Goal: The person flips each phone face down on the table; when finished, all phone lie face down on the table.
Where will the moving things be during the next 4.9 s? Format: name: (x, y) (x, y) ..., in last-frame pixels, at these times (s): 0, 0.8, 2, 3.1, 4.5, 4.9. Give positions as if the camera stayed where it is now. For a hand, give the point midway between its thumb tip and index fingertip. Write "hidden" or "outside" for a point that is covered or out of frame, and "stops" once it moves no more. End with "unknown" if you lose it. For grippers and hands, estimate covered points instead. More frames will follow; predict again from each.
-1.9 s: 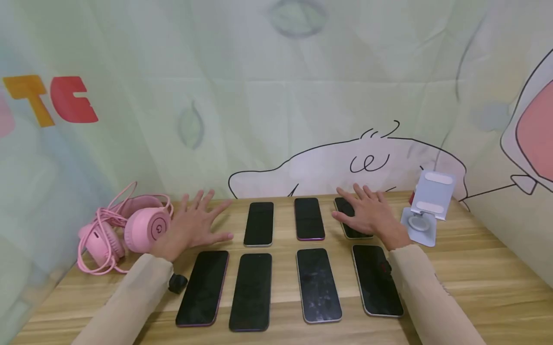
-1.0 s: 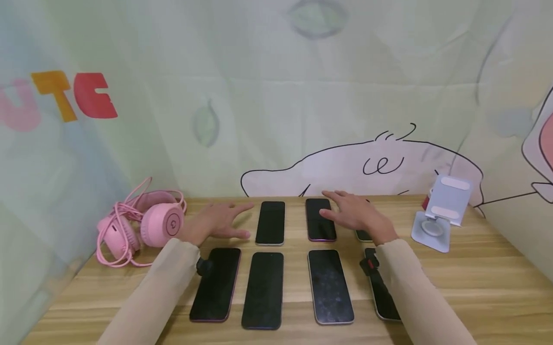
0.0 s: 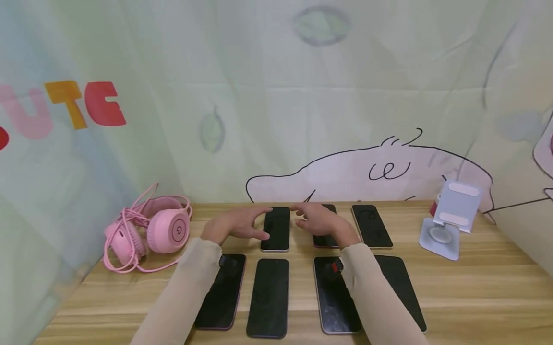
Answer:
left hand: (261, 222) (269, 227) (271, 227) (271, 224) (268, 210) (268, 214)
right hand: (282, 215) (279, 223) (278, 222) (272, 216) (265, 216) (263, 221)

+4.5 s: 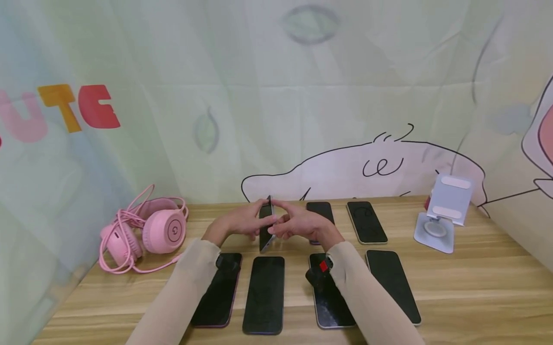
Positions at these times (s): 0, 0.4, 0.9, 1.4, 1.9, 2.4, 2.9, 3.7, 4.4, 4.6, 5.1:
left hand: (263, 209) (264, 213) (267, 210) (262, 206) (255, 206) (252, 210) (253, 214) (259, 222) (264, 228) (266, 229) (280, 229)
right hand: (260, 214) (258, 220) (261, 213) (264, 211) (265, 215) (267, 220) (268, 226) (272, 226) (276, 228) (282, 228) (300, 226)

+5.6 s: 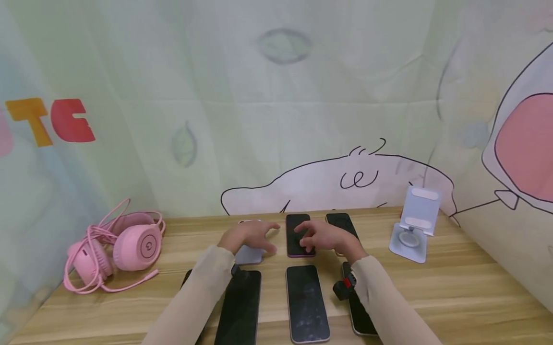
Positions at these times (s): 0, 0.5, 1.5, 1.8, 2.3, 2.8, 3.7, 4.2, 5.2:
purple phone: (300, 236) (300, 236) (300, 236) (300, 236) (300, 235) (300, 235) (299, 231) (298, 230) (292, 228)
left hand: (269, 238) (277, 235) (284, 234) (287, 234) (288, 235) (288, 235) (288, 230) (289, 226) (284, 215)
right hand: (288, 236) (295, 233) (300, 231) (301, 231) (303, 232) (304, 233) (298, 226) (295, 222) (286, 224)

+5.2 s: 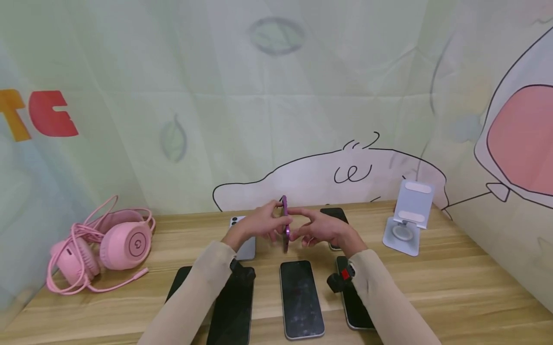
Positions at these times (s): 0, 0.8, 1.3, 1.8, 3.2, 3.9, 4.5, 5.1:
left hand: (278, 211) (269, 208) (269, 213) (272, 219) (275, 223) (275, 223) (284, 228) (300, 230)
right hand: (280, 220) (282, 222) (288, 223) (293, 228) (293, 231) (300, 228) (310, 221) (323, 218)

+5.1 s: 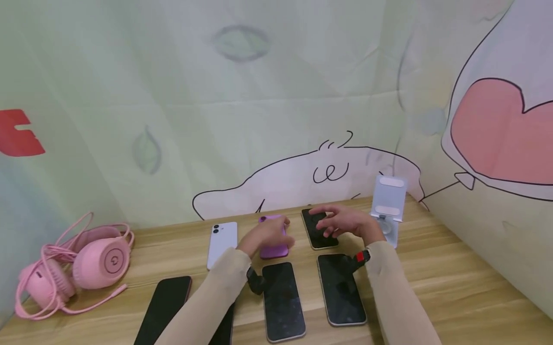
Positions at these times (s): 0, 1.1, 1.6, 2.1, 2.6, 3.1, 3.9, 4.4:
left hand: (282, 232) (302, 229) (303, 229) (304, 229) (305, 230) (305, 230) (306, 227) (306, 216)
right hand: (304, 218) (317, 220) (321, 220) (319, 220) (318, 220) (317, 216) (315, 213) (309, 209)

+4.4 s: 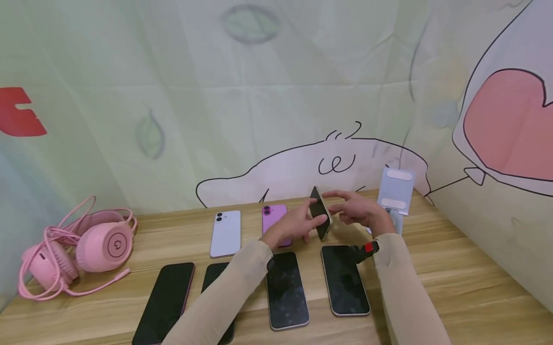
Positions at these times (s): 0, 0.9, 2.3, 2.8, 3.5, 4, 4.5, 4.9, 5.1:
left hand: (311, 208) (302, 201) (302, 216) (303, 218) stops
right hand: (314, 202) (306, 207) (316, 215) (316, 216) (315, 216) (316, 216) (314, 209) (309, 209) (305, 210)

